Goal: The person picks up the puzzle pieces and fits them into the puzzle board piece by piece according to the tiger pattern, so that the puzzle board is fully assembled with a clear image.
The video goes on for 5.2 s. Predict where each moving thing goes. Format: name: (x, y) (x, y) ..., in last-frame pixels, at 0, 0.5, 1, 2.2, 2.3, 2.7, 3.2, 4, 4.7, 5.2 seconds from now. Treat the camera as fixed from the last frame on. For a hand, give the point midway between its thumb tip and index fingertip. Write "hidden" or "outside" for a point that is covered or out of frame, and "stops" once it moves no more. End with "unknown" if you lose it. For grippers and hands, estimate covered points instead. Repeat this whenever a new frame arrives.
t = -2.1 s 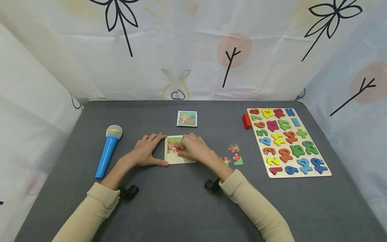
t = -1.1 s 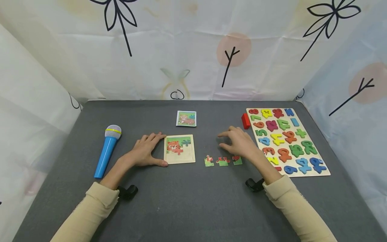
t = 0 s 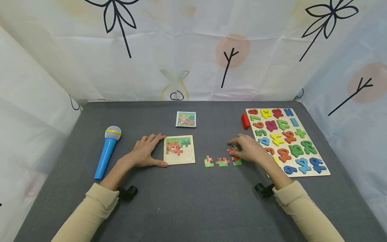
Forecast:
orange and green jigsaw side piece: (232, 149) (231, 149) (226, 146) (194, 146) (190, 147) (187, 148) stops
right hand: (228, 150) (227, 150) (222, 147) (187, 150) (184, 151) (180, 151) (181, 151) (196, 151) (204, 165) (204, 165)

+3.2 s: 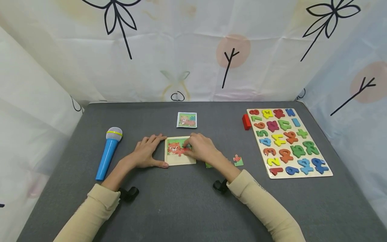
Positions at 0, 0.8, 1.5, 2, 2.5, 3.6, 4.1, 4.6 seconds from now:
green jigsaw corner piece with tiger front paw: (209, 165) (209, 165) (210, 163) (209, 162) (209, 162) (205, 159) (196, 154) (181, 150)
right hand: (182, 151) (197, 152) (205, 166) (204, 166) (204, 165) (200, 161) (191, 157) (175, 152)

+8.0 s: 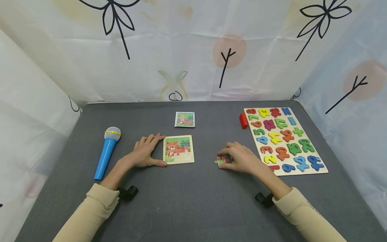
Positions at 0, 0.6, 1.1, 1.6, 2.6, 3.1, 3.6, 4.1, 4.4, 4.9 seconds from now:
jigsaw edge piece with tiger legs and grass: (221, 161) (220, 160) (220, 160) (218, 159) (188, 157) (178, 155) stops
right hand: (218, 162) (217, 163) (216, 162) (214, 162) (183, 161) (174, 159) (173, 161) (174, 159) (182, 154) (205, 150)

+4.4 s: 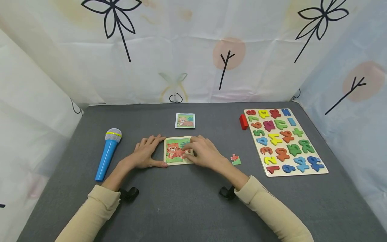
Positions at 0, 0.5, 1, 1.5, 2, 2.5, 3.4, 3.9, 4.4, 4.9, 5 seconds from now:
green jigsaw corner piece with orange tab: (236, 159) (236, 159) (235, 159) (235, 160) (233, 159) (229, 157) (222, 157) (209, 155) (195, 153) (182, 153) (182, 153)
right hand: (182, 155) (206, 151) (226, 157) (231, 163) (229, 161) (225, 159) (218, 159) (204, 157) (189, 156) (177, 154) (175, 154)

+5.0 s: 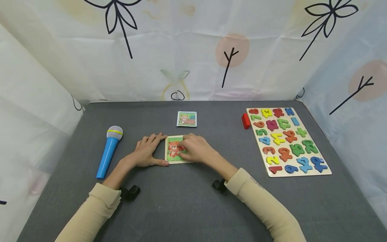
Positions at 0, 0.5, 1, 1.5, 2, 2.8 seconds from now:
right hand: (177, 152) (175, 153) (174, 152) (176, 151) (176, 152) (186, 157)

